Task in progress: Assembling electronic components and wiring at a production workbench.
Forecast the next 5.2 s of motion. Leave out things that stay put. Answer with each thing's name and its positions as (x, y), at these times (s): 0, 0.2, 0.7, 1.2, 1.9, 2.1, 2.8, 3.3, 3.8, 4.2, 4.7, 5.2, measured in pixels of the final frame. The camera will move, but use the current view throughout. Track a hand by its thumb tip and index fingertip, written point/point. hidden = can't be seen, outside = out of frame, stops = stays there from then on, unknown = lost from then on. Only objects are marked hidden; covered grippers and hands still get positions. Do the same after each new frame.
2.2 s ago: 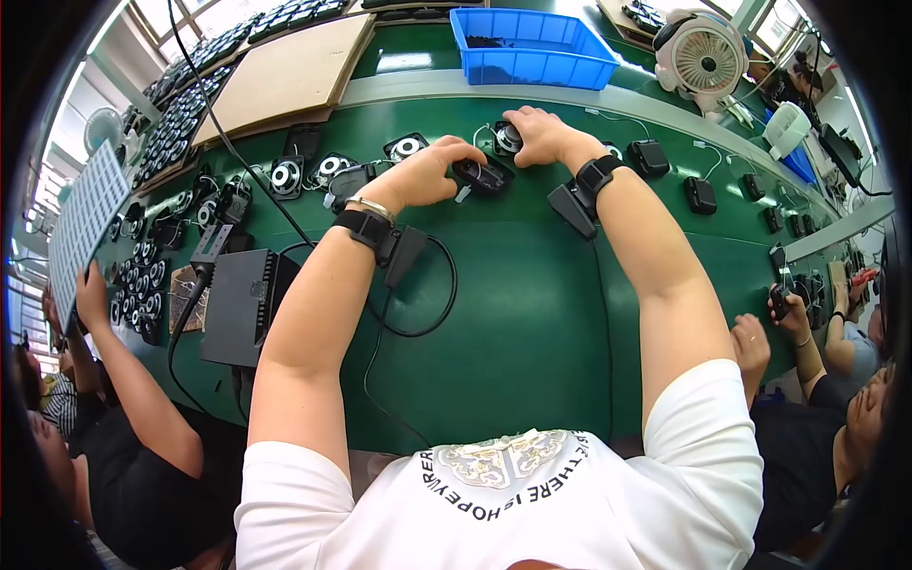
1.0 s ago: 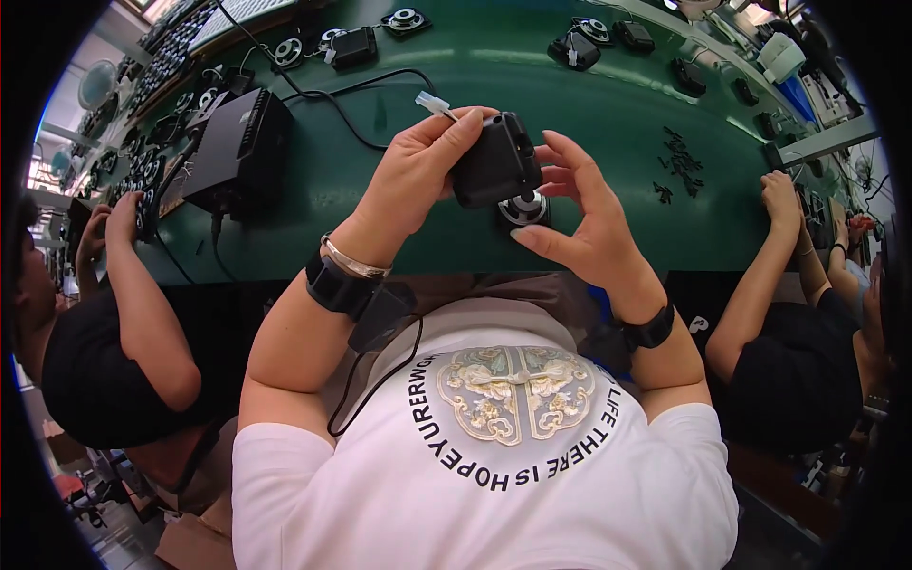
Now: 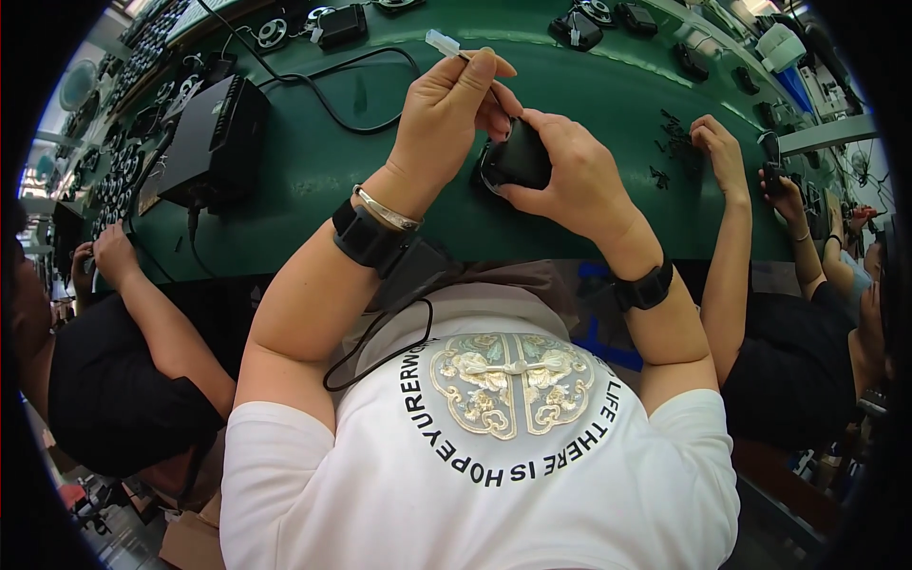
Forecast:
black speaker housing with white lead: (519, 155) (508, 168) (526, 182) (528, 191) (500, 185) (500, 188) (492, 187) stops
small black screw: hidden hidden hidden hidden hidden hidden hidden hidden hidden (622, 127) (620, 148) (506, 150)
left hand: (482, 54)/(511, 75) (483, 61)/(515, 82) (500, 216)/(530, 112) (500, 217)/(534, 120) (501, 229)/(513, 186) (501, 226)/(515, 182) (480, 225)/(499, 183) (479, 221)/(504, 179) (474, 224)/(506, 184) (478, 221)/(507, 181) (475, 221)/(504, 181) (483, 223)/(510, 183)
right hand: (512, 181)/(524, 106) (506, 196)/(517, 130) (532, 211)/(534, 147) (541, 220)/(531, 159) (497, 218)/(522, 153) (512, 182)/(524, 139) (521, 144)/(509, 131) (634, 161)/(632, 140) (622, 156)/(630, 154) (619, 132)/(624, 136) (630, 151)/(623, 145) (511, 145)/(518, 144)

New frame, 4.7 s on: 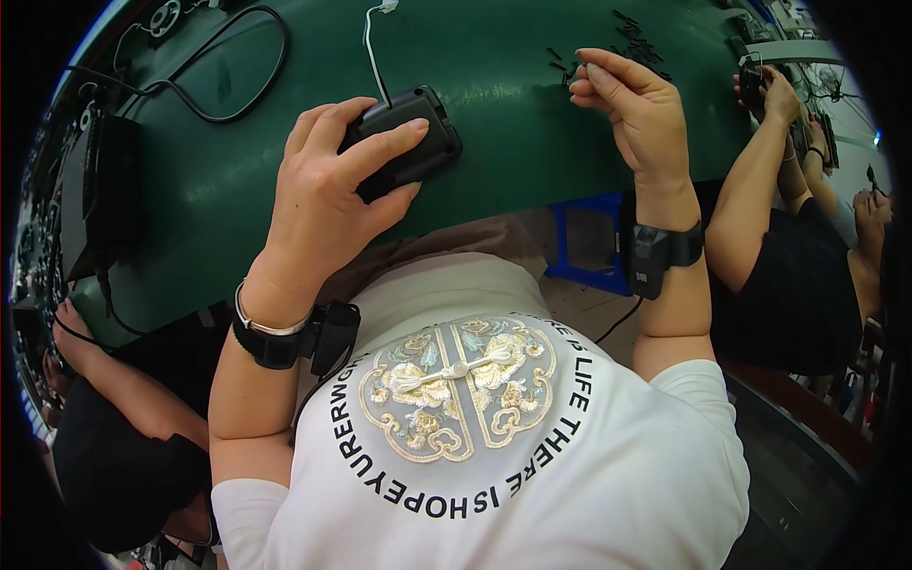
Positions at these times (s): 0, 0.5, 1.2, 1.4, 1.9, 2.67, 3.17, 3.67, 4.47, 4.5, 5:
black speaker housing with white lead: (403, 141) (395, 139) (429, 135) (429, 134) (381, 140) (392, 139) (420, 125) (405, 141) (391, 186) (398, 174) (442, 126)
small black screw: (577, 60) (416, 85) hidden hidden hidden hidden hidden hidden hidden hidden hidden
small black screw: hidden hidden hidden (641, 122) (600, 98) (437, 150) hidden hidden hidden hidden hidden
small black screw: hidden hidden hidden hidden hidden hidden (559, 50) (526, 54) (430, 160) (431, 156) hidden
left hand: (395, 184)/(420, 127) (406, 185)/(428, 128) (389, 187)/(420, 126) (381, 179)/(410, 118) (379, 172)/(399, 118) (395, 182)/(420, 125) (405, 181)/(431, 121) (406, 190)/(424, 133) (432, 178)/(450, 118) (431, 173)/(451, 113) (425, 177)/(458, 112)
right hand: (592, 63)/(581, 56) (422, 77)/(433, 73) (640, 111)/(649, 101) (651, 135)/(658, 118) (607, 102)/(600, 94) (449, 150)/(456, 137) (555, 53)/(561, 50) (527, 67)/(526, 63) (439, 158)/(439, 150) (440, 155)/(440, 146) (607, 62)/(610, 52)

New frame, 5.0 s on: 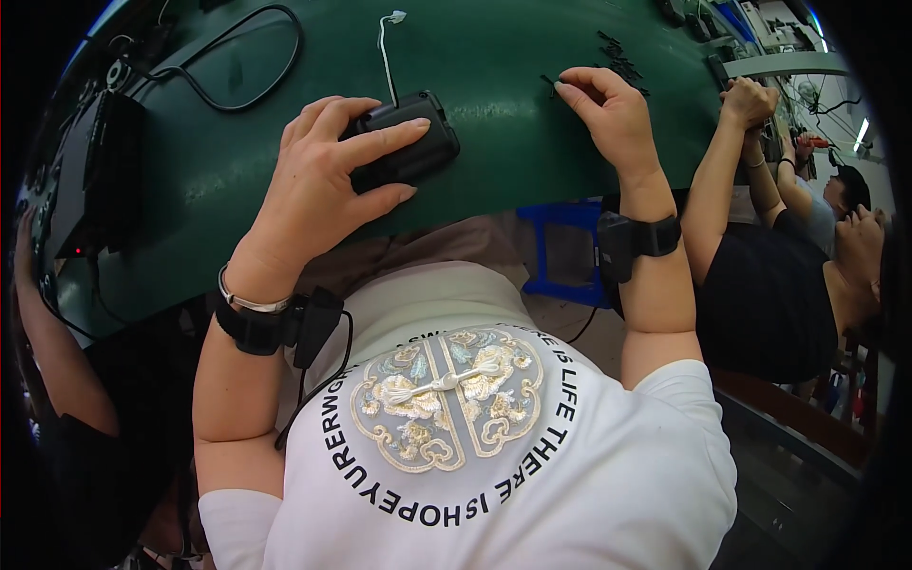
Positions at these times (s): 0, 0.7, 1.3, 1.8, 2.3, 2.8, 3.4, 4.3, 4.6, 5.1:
black speaker housing with white lead: (402, 142) (394, 145) (403, 141) outside outside outside outside stops
black speaker housing with white lead: outside outside outside outside outside outside outside outside outside (277, 133)
silver speaker on black plate: outside outside outside outside outside outside outside outside outside (317, 164)
small black screw: (550, 81) (372, 111) hidden hidden hidden hidden hidden hidden hidden hidden
left hand: (392, 192)/(422, 133) (392, 189)/(414, 135) (404, 190)/(425, 137) (400, 40)/outside outside outside outside outside outside (251, 154)/(219, 144)
right hand: (564, 87)/(568, 78) (386, 108)/(386, 104) (409, 89)/(401, 80) (602, 157)/(605, 156) (592, 173)/(597, 171) (594, 162)/(596, 160) outside outside outside (318, 201)/(347, 113)

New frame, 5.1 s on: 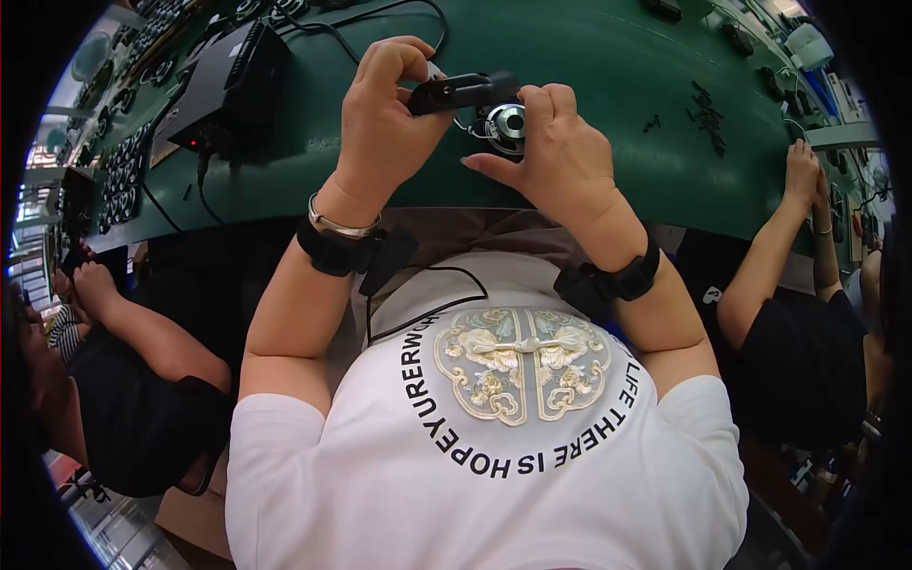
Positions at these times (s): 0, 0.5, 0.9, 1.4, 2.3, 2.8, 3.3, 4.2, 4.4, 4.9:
black speaker housing with white lead: (462, 93) (515, 151) (524, 119) (530, 147) (533, 155) (534, 163) (487, 150) (506, 164) (506, 166) (514, 169)
small black screw: hidden hidden hidden hidden hidden hidden hidden (636, 120) (546, 110) hidden
left hand: (448, 97)/(429, 76) (481, 145)/(487, 122) (485, 111)/(501, 54) (518, 138)/(516, 122) (505, 188)/(504, 81) (506, 192)/(510, 84) (510, 185)/(513, 128) (496, 192)/(532, 143) (496, 194)/(533, 145) (503, 198)/(541, 149)
right hand: (486, 162)/(528, 96) (505, 196)/(514, 102) (518, 151)/(513, 60) (525, 178)/(516, 98) (534, 198)/(522, 111) (537, 201)/(527, 118) (495, 180)/(512, 116) (645, 118)/(646, 113) (556, 106)/(553, 104) (573, 109)/(571, 106)

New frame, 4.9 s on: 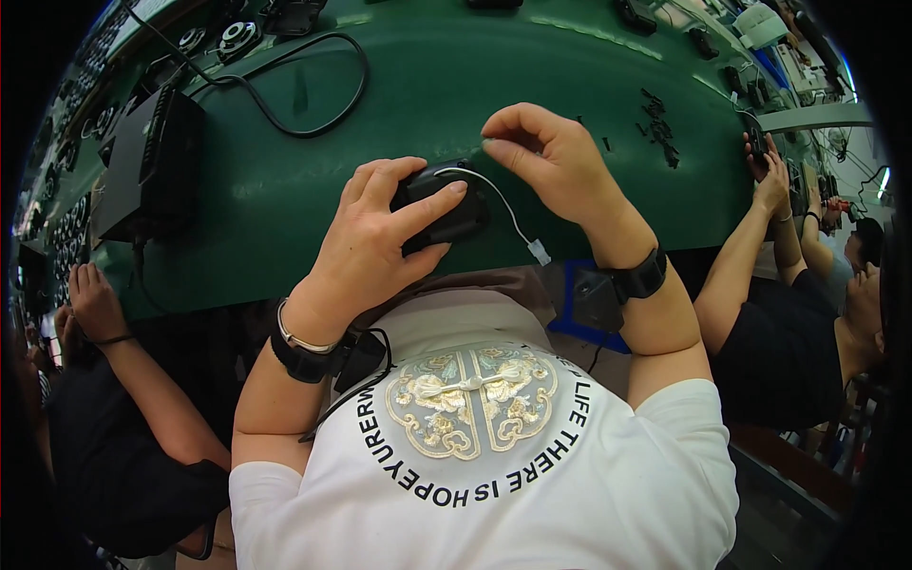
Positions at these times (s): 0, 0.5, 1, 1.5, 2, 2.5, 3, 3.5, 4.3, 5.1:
black speaker housing with white lead: (443, 205) (443, 205) (437, 199) (441, 203) (436, 202) (430, 201) (443, 204) (440, 208) (439, 203) outside
small black screw: hidden (585, 121) (482, 210) hidden hidden hidden hidden hidden hidden hidden
small black screw: (606, 144) (606, 144) (606, 144) (606, 144) (497, 212) (426, 236) hidden hidden hidden hidden
small black screw: hidden hidden hidden hidden hidden hidden hidden (636, 125) (422, 170) hidden
left hand: (432, 244)/(465, 192) (429, 241)/(463, 187) (431, 236)/(461, 185) (428, 235)/(460, 185) (433, 236)/(460, 184) (442, 234)/(469, 183) (424, 240)/(457, 185) (429, 239)/(460, 188) (443, 239)/(462, 196) outside
right hand: (498, 137)/(496, 133) (588, 115)/(594, 114) (494, 212)/(489, 206) (629, 128)/(630, 121) (509, 204)/(509, 199) (446, 228)/(444, 216) (654, 145)/(659, 137) (640, 126)/(646, 124) (434, 170)/(427, 156) (588, 170)/(593, 172)

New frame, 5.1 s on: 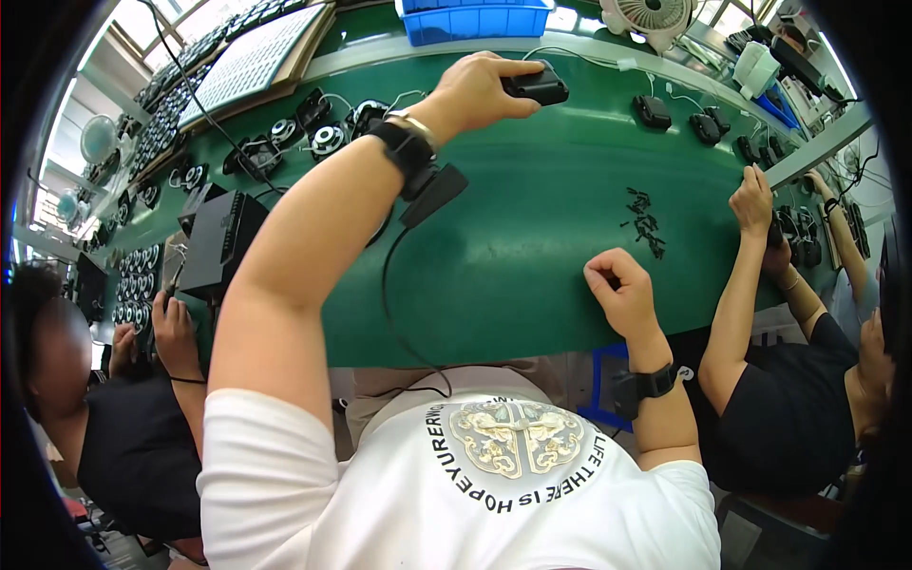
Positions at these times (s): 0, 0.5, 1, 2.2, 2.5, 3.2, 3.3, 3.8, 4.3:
black speaker housing with white lead: (536, 85) (546, 110) (542, 101) stops
black speaker housing with white lead: (314, 110) (314, 110) (314, 110) (319, 101) (315, 90) (339, 240) (347, 264) (422, 299) (428, 279)
silver speaker on black plate: hidden (363, 118) (363, 118) (363, 118) (365, 117) (420, 284) (419, 293) (406, 311) (406, 311)
left hand: (532, 111)/(540, 73) (545, 126)/(549, 100) (545, 112)/(548, 90) (330, 127)/(309, 107) (331, 111)/(304, 85) (361, 261)/(351, 187) (367, 281)/(369, 204) (417, 318)/(404, 224) (417, 261)/(411, 254)
right hand: (593, 270)/(596, 271) (584, 279)/(587, 279) (583, 280)/(586, 277) (387, 124)/(387, 76) (393, 138)/(367, 111) (446, 306)/(439, 253) (441, 304)/(439, 254) (461, 294)/(437, 279) (487, 264)/(484, 223)

